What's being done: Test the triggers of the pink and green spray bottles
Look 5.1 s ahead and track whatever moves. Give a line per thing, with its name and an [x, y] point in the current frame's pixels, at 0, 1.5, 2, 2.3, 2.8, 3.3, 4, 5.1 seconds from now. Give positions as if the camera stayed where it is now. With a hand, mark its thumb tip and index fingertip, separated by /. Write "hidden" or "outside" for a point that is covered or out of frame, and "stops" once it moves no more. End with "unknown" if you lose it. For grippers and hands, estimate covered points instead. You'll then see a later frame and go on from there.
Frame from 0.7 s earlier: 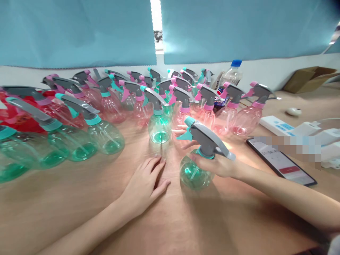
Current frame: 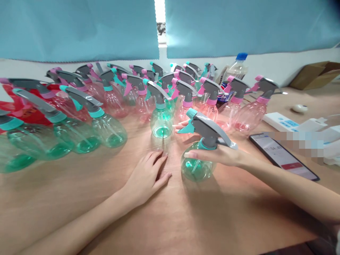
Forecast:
right hand: [184, 156]/[178, 122] [199, 147]/[180, 131] unknown

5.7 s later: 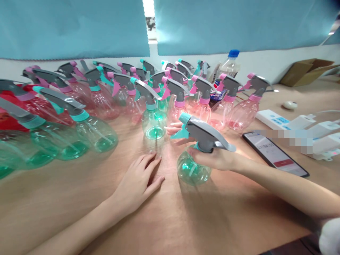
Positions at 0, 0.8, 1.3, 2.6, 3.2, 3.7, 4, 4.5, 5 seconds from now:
right hand: [189, 150]/[165, 128] [193, 152]/[167, 132] [196, 153]/[188, 149] [193, 152]/[165, 129] [191, 151]/[165, 131] [194, 153]/[165, 133] [196, 152]/[169, 136] [196, 150]/[188, 149] [193, 151]/[168, 124]

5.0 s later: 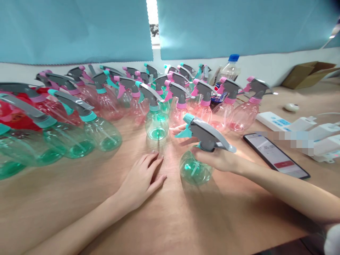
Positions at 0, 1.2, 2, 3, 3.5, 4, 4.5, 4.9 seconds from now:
green spray bottle with grey and teal trigger head: [200, 154] [199, 156] [131, 135] [128, 124] stops
green spray bottle with grey and teal trigger head: [156, 119] [156, 119] [156, 119] [156, 119] [154, 119] [165, 144] [192, 167] [199, 171]
left hand: [165, 175]/[163, 159] [164, 175]/[163, 161] [125, 195]/[131, 179] [140, 174]/[146, 163] [148, 164]/[154, 160] [166, 169]/[152, 142] [201, 194]/[185, 151] [207, 201]/[193, 151]
right hand: [194, 150]/[171, 124] [199, 177]/[203, 148] [126, 150]/[135, 128] [146, 125]/[154, 126] [147, 122]/[161, 110] [159, 154]/[174, 135] [182, 180]/[182, 148] [189, 164]/[171, 140]

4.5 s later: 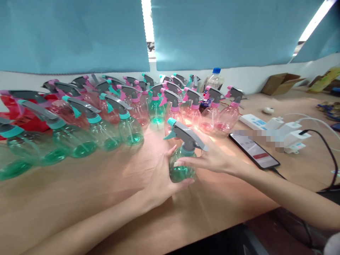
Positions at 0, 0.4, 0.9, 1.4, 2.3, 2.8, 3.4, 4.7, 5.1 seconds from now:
green spray bottle with grey and teal trigger head: [184, 157] [190, 159] [185, 146] stops
left hand: [193, 181]/[178, 146] [197, 186]/[185, 146] [170, 183]/[171, 158] [169, 183]/[170, 162] [170, 183]/[171, 162] [170, 183]/[172, 163] [163, 174]/[165, 159] stops
right hand: [176, 164]/[175, 141] [180, 152]/[167, 134] [182, 142]/[171, 136] [182, 142]/[169, 136] [179, 143]/[166, 135] [178, 141]/[165, 132] [179, 142]/[164, 132] [182, 140]/[179, 136] [181, 142]/[169, 134]

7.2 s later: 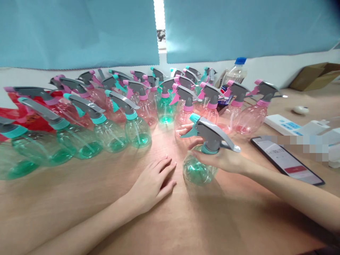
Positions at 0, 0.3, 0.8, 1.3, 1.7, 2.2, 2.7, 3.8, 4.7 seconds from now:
right hand: [191, 151]/[180, 132] [193, 150]/[185, 140] [198, 148]/[195, 146] [194, 151]/[183, 136] [190, 158]/[179, 132] [191, 153]/[180, 135] [192, 154]/[180, 130] [197, 152]/[203, 156] [190, 151]/[177, 129]

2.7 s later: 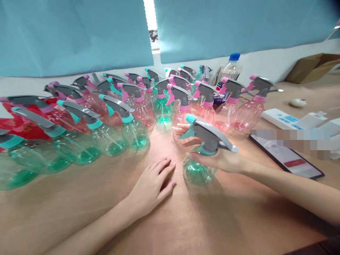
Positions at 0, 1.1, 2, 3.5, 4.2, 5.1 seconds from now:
right hand: [189, 154]/[176, 131] [194, 153]/[200, 156] [188, 151]/[173, 131] [188, 155]/[177, 130] [186, 154]/[174, 129] [192, 149]/[187, 146]

